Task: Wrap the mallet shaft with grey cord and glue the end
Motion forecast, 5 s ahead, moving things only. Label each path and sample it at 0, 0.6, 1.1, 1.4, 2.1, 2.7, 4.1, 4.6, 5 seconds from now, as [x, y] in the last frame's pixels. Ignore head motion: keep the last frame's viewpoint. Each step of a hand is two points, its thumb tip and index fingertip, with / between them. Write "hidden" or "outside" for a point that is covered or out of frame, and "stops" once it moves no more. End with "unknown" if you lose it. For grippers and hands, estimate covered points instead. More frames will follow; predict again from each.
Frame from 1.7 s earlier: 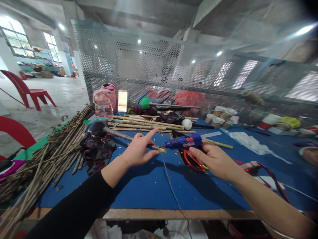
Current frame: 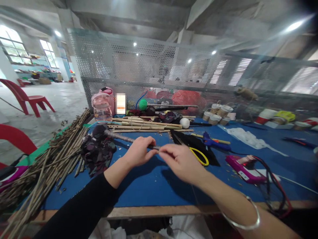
grey cord: [193, 193] [192, 189] [197, 183] [194, 188] [208, 207] [196, 185] [198, 187] [204, 195] [161, 157]
left hand: [157, 151]/[155, 147] [159, 152]/[154, 146] [158, 152]/[157, 149] [156, 150]/[156, 145] [156, 151]/[155, 149] [158, 153]/[157, 150] [159, 156]/[158, 152] [160, 157]/[159, 153] [158, 152]/[156, 150]
right hand: [162, 153]/[158, 156] [165, 156]/[164, 158] [164, 141]/[163, 143] [164, 156]/[162, 159] [159, 157]/[158, 161] [163, 146]/[162, 147] [167, 146]/[166, 147] [170, 151]/[167, 153] [162, 165]/[159, 169]

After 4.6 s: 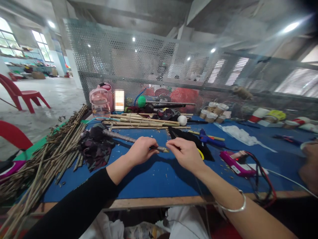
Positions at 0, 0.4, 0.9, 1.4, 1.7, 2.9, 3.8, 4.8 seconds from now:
grey cord: [199, 187] [159, 152] [193, 181] [196, 183] [160, 150] [160, 150] [197, 185] [189, 203]
left hand: [159, 152]/[157, 149] [157, 147]/[155, 145] [160, 149]/[157, 146] [160, 152]/[158, 148] [156, 147]/[155, 144] [156, 146]/[155, 143] [161, 152]/[158, 148] [158, 151]/[157, 149]
right hand: [168, 146]/[165, 148] [160, 160]/[157, 164] [163, 141]/[162, 144] [170, 138]/[166, 140] [161, 156]/[158, 157] [162, 155]/[159, 158] [169, 143]/[166, 145] [162, 160]/[162, 163]

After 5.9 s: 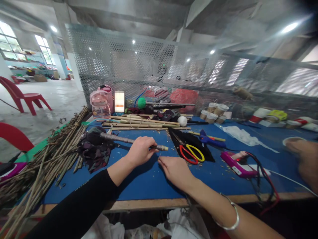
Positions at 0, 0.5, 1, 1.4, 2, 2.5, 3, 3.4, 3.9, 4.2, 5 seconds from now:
black-headed mallet with bamboo shaft: [125, 140] [125, 138] [131, 141] [131, 138] [129, 140] [129, 140] [126, 139] [130, 139] [130, 140] [128, 138] [133, 137]
grey cord: [189, 203] [172, 174] [176, 176] [179, 178] [188, 179] [184, 176] [185, 193] [184, 183] [184, 169] [189, 193] [181, 173]
left hand: [157, 149]/[156, 148] [155, 147]/[153, 145] [158, 152]/[156, 149] [157, 148]/[156, 145] [158, 150]/[156, 149] [156, 149]/[155, 148] [154, 145]/[156, 142] [158, 147]/[159, 143] [157, 147]/[156, 144] [156, 144]/[160, 139] [162, 149]/[160, 145]
right hand: [160, 161]/[160, 166] [161, 143]/[159, 147] [167, 141]/[164, 145] [167, 139]/[167, 144] [167, 145]/[164, 147] [166, 147]/[161, 149] [155, 160]/[156, 164] [163, 145]/[160, 149] [170, 137]/[166, 141] [158, 155]/[159, 158] [163, 150]/[162, 152]

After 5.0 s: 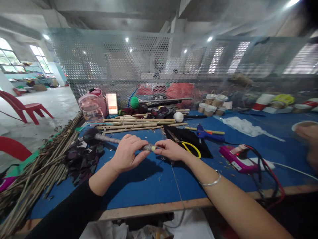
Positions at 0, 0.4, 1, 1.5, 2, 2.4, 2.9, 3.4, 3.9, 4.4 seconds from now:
grey cord: [174, 174] [164, 172] [157, 173] [165, 172] [165, 178] [173, 192] [165, 182] [168, 184] [175, 177] [172, 180]
left hand: [149, 151]/[148, 147] [148, 151]/[148, 148] [151, 160]/[147, 130] [149, 155]/[149, 135] [144, 146]/[144, 149] [145, 146]/[149, 144] [147, 148]/[149, 146] [147, 149]/[150, 148] [147, 150]/[151, 149] [148, 151]/[151, 150]
right hand: [154, 151]/[155, 153] [158, 164]/[148, 137] [146, 148]/[148, 154] [149, 147]/[150, 149] [144, 149]/[146, 151] [148, 151]/[146, 155] [157, 149]/[153, 150] [158, 155]/[157, 156] [156, 146]/[155, 149] [159, 147]/[157, 149]

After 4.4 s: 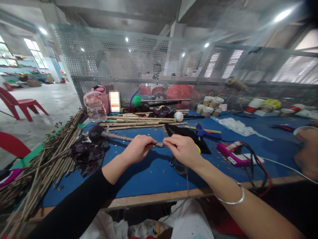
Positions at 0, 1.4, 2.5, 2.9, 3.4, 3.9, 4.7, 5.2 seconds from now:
black-headed mallet with bamboo shaft: [125, 139] [125, 139] [126, 140] [124, 139] [125, 139] [119, 133] [116, 130] [114, 128]
grey cord: [180, 168] [179, 167] [183, 168] [178, 205] [184, 175] [168, 161] [168, 161] [177, 149]
scissors with red and yellow handles: [197, 148] [197, 148] [197, 148] [197, 148] [197, 148] [182, 139] [184, 158] [174, 123]
left hand: [154, 146]/[157, 145] [155, 147]/[158, 147] [155, 148]/[158, 147] [154, 145]/[157, 144] [158, 149]/[153, 148] [151, 139]/[146, 138] [149, 131]/[144, 131] [147, 129]/[142, 129]
right hand: [165, 142]/[162, 144] [163, 141]/[162, 144] [166, 144]/[163, 146] [160, 154]/[159, 160] [160, 146]/[157, 150] [180, 143]/[181, 136] [176, 157]/[166, 159] [173, 120]/[165, 127]

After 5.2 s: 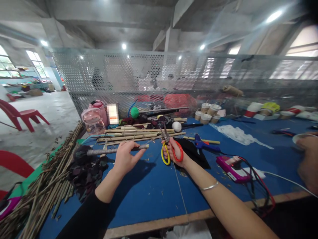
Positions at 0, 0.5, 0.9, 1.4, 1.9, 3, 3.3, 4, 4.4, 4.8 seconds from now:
black-headed mallet with bamboo shaft: [110, 151] [112, 152] [111, 153] [112, 153] [113, 155] [118, 182] [118, 180] [120, 179] [119, 173] [122, 175]
grey cord: [175, 167] [179, 174] [177, 173] [163, 141] [160, 143] [158, 179] [178, 208] [162, 168] [175, 164] [164, 150]
scissors with red and yellow handles: [169, 145] [170, 147] [174, 144] [175, 145] [170, 146] [182, 156] stops
left hand: [144, 149]/[139, 149] [144, 152]/[140, 152] [144, 153]/[140, 152] [143, 153]/[139, 152] [144, 157]/[141, 156] [153, 206]/[148, 200] [154, 198]/[148, 194] [159, 197]/[155, 189] [159, 181]/[157, 178] [161, 190]/[157, 182]
right hand: [170, 136]/[163, 143] [167, 142]/[164, 146] [179, 135]/[168, 143] [175, 137]/[168, 144] [169, 152]/[163, 141] [152, 152]/[156, 156] [198, 200]/[202, 208] [160, 136]/[160, 145] [164, 199]/[158, 199] [153, 165]/[157, 172]

